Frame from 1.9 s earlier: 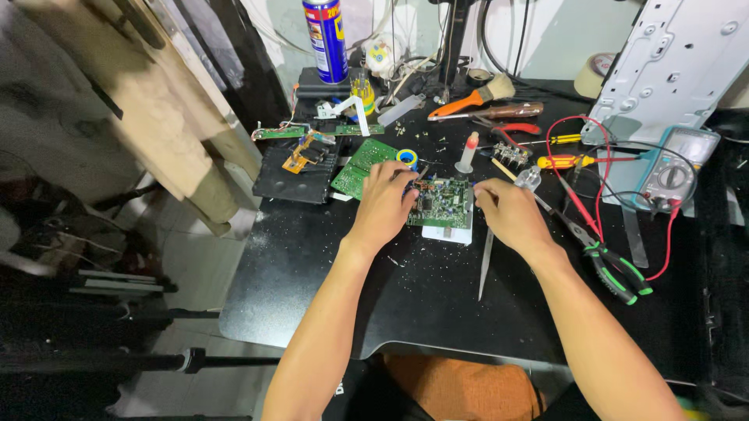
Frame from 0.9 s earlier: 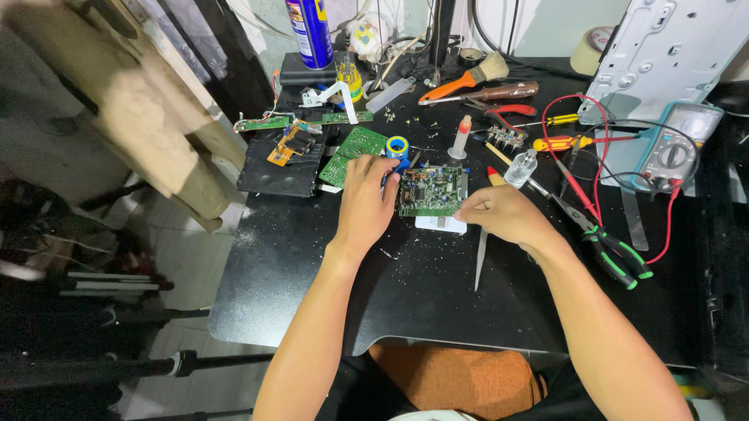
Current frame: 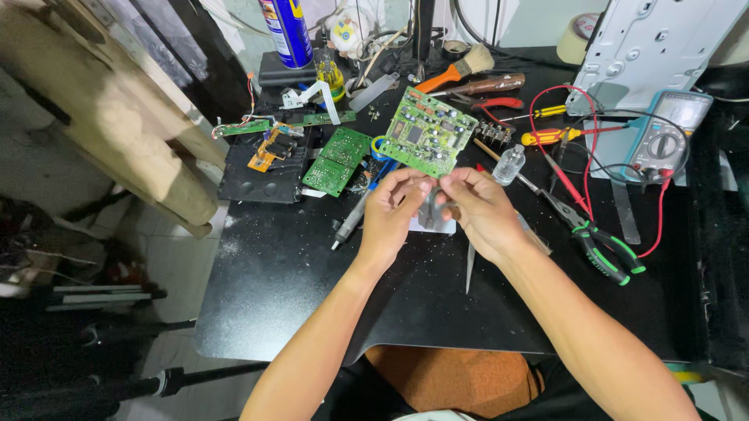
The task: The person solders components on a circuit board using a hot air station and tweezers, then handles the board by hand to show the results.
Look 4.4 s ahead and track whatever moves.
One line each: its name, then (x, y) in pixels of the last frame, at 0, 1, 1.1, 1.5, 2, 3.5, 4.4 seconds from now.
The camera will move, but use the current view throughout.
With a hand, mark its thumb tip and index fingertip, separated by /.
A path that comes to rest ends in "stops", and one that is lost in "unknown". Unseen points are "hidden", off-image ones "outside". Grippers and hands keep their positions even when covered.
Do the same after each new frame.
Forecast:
green circuit board with chips and capacitors: (427, 132) (431, 147) stops
small clear spray bottle: (509, 165) (514, 164) (511, 158) (530, 174) (503, 178) (513, 166) (502, 181)
left hand: (425, 189)/(424, 178) (413, 185)/(414, 178) (412, 184)/(415, 177) (408, 183)/(411, 175) (403, 179)/(407, 170) stops
right hand: (450, 179)/(445, 182) (508, 174)/(523, 145) (512, 167)/(519, 143) (552, 155)/(516, 129) (486, 184)/(499, 152) (495, 167)/(510, 141) (487, 180)/(503, 154)

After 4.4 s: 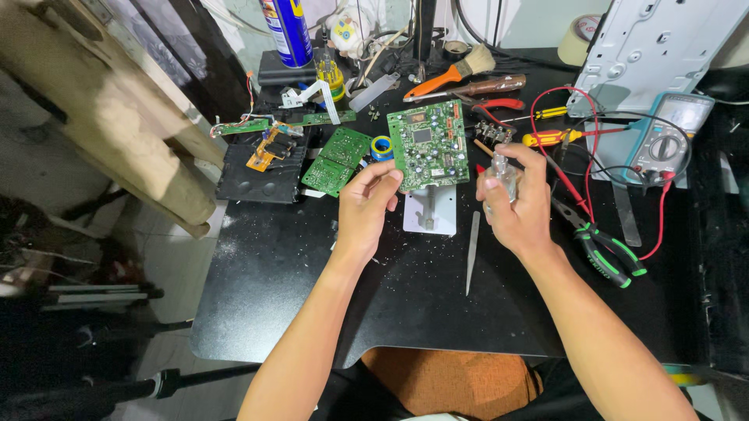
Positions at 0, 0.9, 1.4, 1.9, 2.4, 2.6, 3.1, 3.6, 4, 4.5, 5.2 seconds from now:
green circuit board with chips and capacitors: (428, 145) (433, 160) (433, 160) (432, 159) (431, 156) (428, 154) (429, 158) (431, 160) (427, 153) stops
small clear spray bottle: (503, 179) (478, 192) (479, 193) (483, 190) (505, 172) (498, 174) (484, 189) (477, 194) (498, 179) (483, 185) (476, 189)
right hand: (487, 178)/(503, 151) (463, 196)/(467, 169) (463, 197)/(467, 170) (467, 189)/(470, 167) (489, 174)/(508, 144) (484, 172)/(494, 155) (468, 192)/(476, 163) (463, 195)/(467, 171) (481, 177)/(502, 147) (486, 170)/(470, 185) (480, 173)/(470, 190)

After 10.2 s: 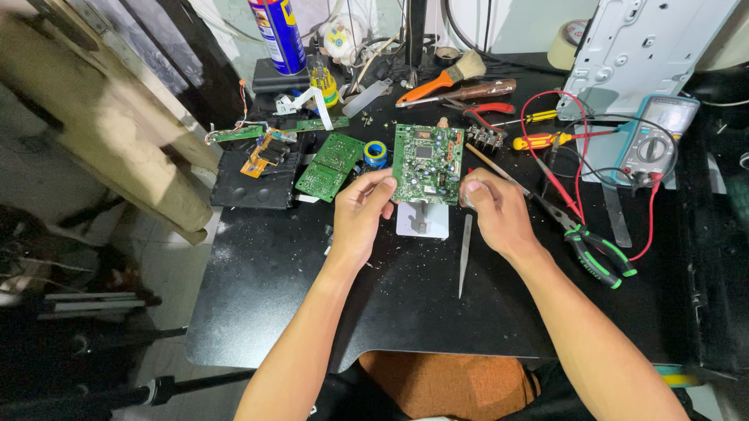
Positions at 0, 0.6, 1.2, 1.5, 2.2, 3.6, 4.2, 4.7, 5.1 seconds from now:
green circuit board with chips and capacitors: (427, 164) (426, 165) (421, 159) (422, 159) (425, 162) (420, 155) (416, 146) stops

